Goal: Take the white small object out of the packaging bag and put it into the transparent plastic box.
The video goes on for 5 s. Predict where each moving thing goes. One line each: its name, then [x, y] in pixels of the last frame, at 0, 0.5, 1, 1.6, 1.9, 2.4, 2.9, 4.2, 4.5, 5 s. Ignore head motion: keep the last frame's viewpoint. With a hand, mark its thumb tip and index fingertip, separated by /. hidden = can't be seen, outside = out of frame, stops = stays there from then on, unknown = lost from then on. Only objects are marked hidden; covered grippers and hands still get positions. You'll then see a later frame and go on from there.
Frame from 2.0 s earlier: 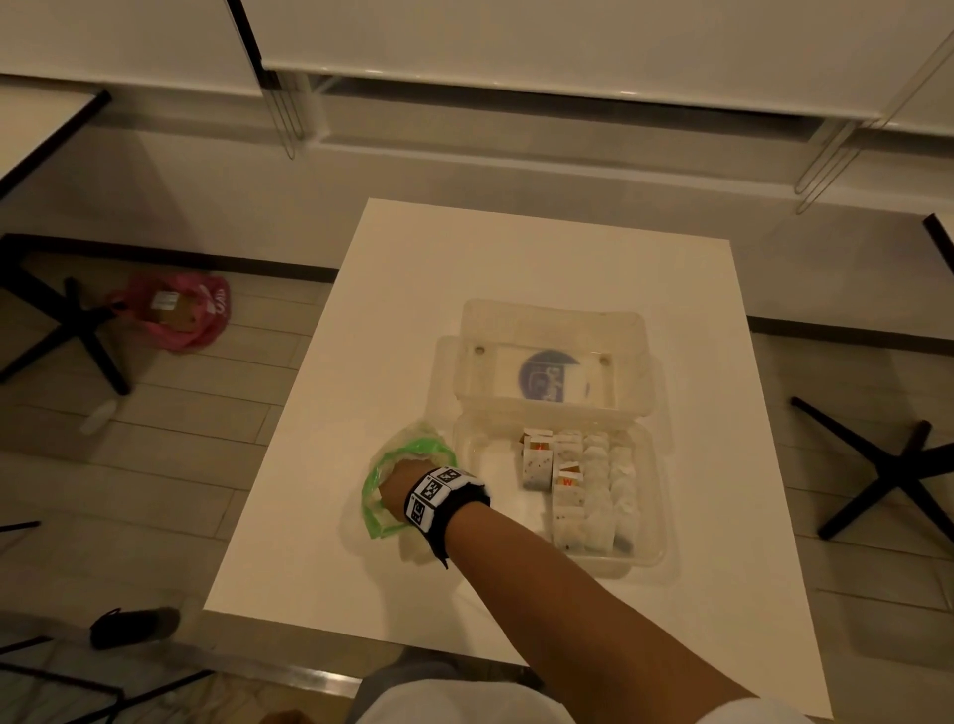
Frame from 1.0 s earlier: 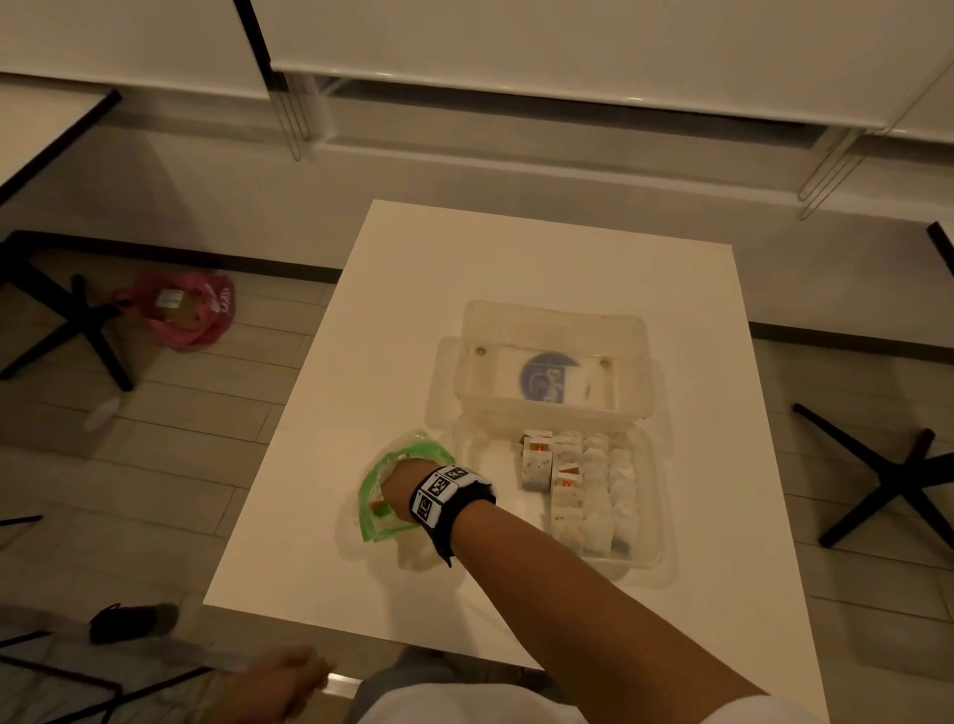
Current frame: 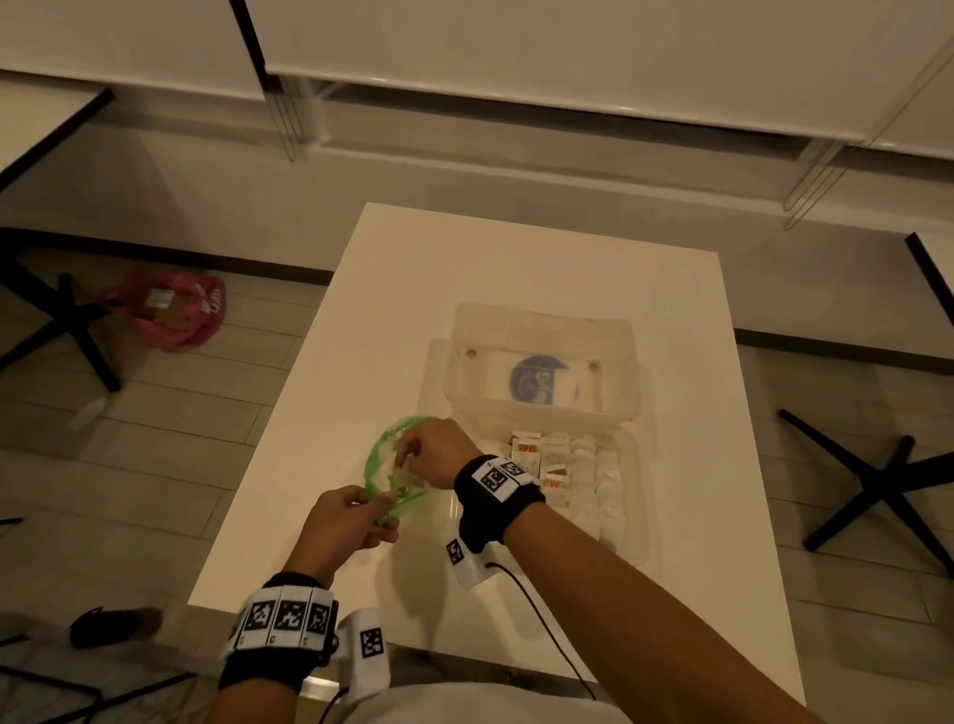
small white tea bag: hidden [430, 437] [467, 419] [481, 423] [418, 430] hidden hidden hidden hidden hidden
small white tea bag with orange tag: hidden hidden hidden [490, 496] [490, 496] hidden hidden [513, 417] [519, 419] [518, 425]
left hand: [393, 495]/[386, 511] [393, 465]/[354, 451] [397, 432]/[364, 407] [485, 427]/[479, 439] [412, 428]/[406, 435] [404, 471]/[404, 466] [410, 474]/[412, 467] [501, 400]/[501, 401] [509, 407]/[507, 407] [503, 396]/[503, 401]
right hand: [414, 461]/[401, 462] [453, 441]/[432, 429] [473, 416]/[482, 418] [489, 411]/[488, 407] [502, 443]/[489, 443] [484, 482]/[475, 481] [480, 502]/[485, 501] [522, 414]/[530, 411] [530, 406]/[535, 409] [532, 404]/[529, 406]

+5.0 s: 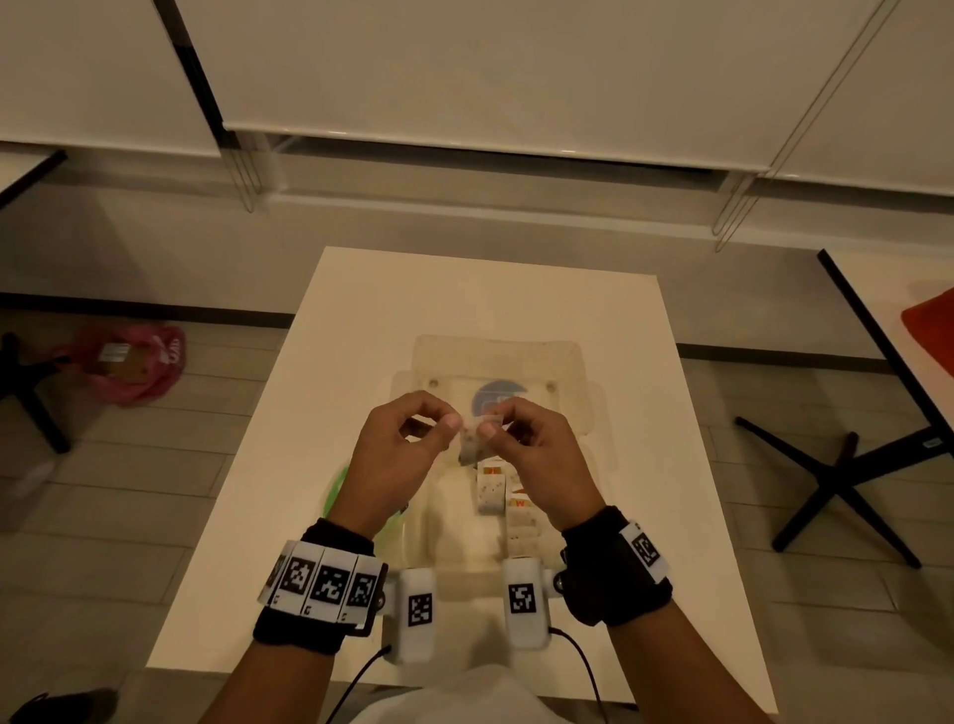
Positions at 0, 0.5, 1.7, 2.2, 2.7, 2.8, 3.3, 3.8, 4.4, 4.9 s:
small white tea bag with orange tag: [470, 442] [470, 438] [462, 401] [471, 409] [471, 427] [474, 431] [463, 421] [472, 431] [478, 450] [467, 433]
left hand: [455, 417]/[455, 422] [466, 417]/[466, 417] [439, 382]/[442, 391] [448, 386]/[448, 396] [454, 406]/[455, 413] [455, 411]/[457, 418] [443, 399]/[446, 402] [455, 412]/[456, 418] [463, 427]/[461, 438] [455, 408]/[455, 416]
right hand: [483, 422]/[480, 424] [481, 421]/[486, 415] [443, 475]/[424, 492] [468, 436]/[441, 448] [482, 405]/[492, 378] [479, 400]/[477, 386] [445, 446]/[419, 493] [487, 439]/[460, 416] [480, 404]/[485, 366] [483, 420]/[478, 380]

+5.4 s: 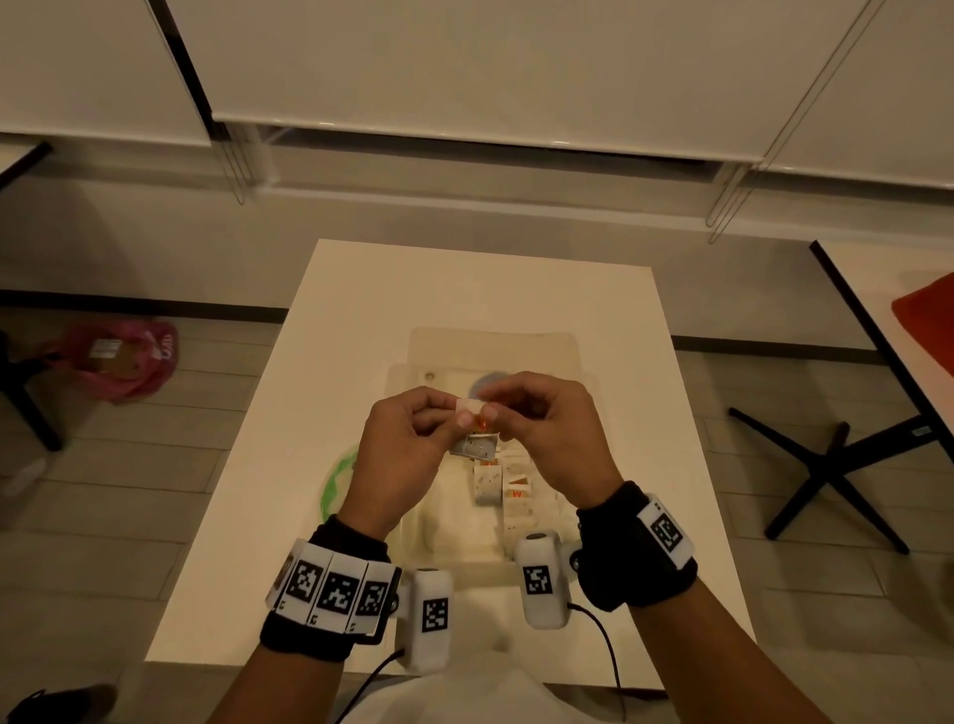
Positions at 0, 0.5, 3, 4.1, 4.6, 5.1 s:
small white tea bag with orange tag: [475, 430] [479, 436] [488, 502] stops
small white tea bag: hidden hidden hidden [465, 466] [466, 435] [467, 434]
left hand: [469, 413]/[466, 408] [477, 432]/[471, 420] unknown
right hand: [486, 407]/[484, 394] [484, 429]/[489, 424] unknown

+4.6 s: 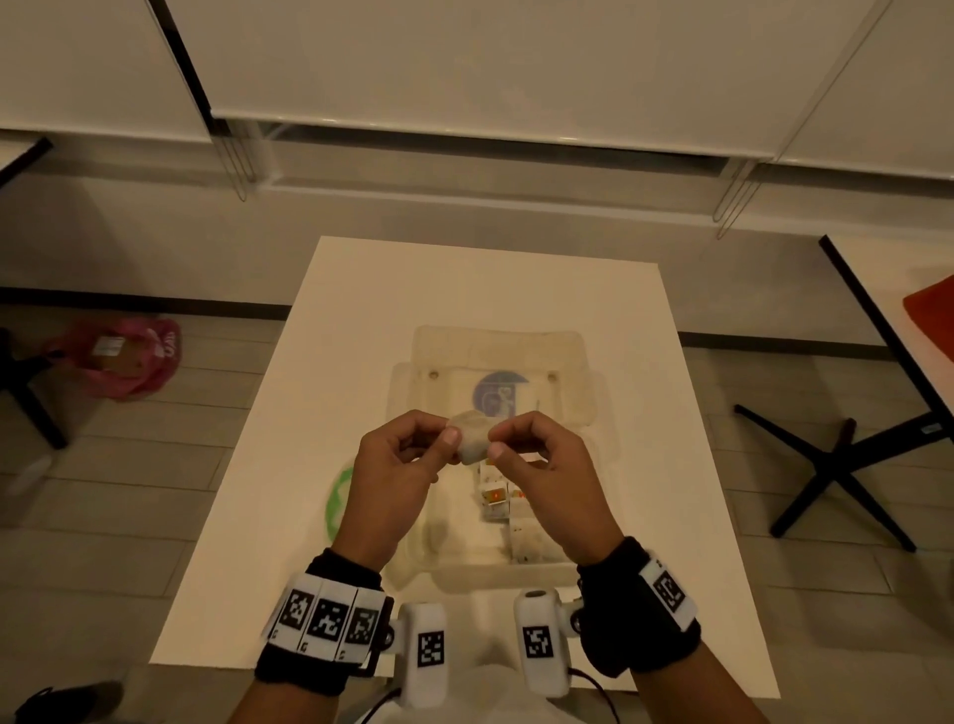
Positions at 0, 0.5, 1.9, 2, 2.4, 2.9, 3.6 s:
small white tea bag: [473, 439] [474, 437] [493, 469] [486, 471] [477, 470] [474, 475] [490, 465]
left hand: [452, 432]/[457, 435] [460, 434]/[465, 435] [479, 440]/[487, 441] [474, 438]/[477, 444] [490, 447]/[471, 432] [484, 454]/[460, 427] [455, 467]/[447, 449]
right hand: [493, 448]/[495, 441] [480, 448]/[486, 446] [495, 455]/[471, 467] [495, 462]/[467, 473] [483, 437]/[484, 443] [481, 474]/[481, 464] [498, 455]/[497, 455]

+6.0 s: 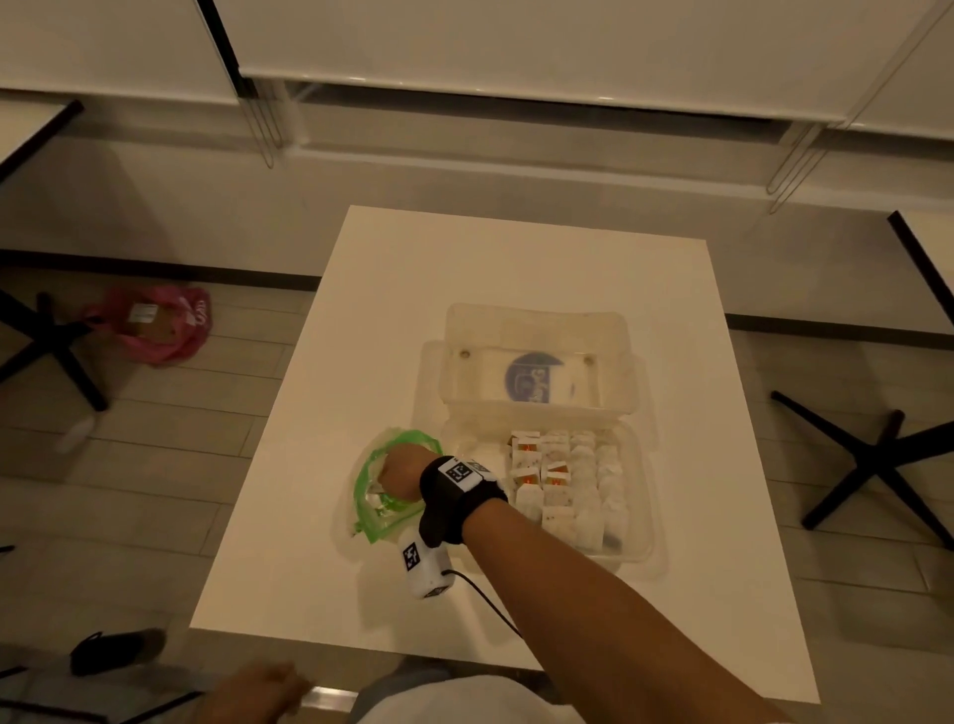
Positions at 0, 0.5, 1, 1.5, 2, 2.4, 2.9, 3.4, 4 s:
small white tea bag: hidden [404, 470] [473, 429] [485, 423] [500, 439] [494, 444] [513, 415] [516, 431] [509, 420]

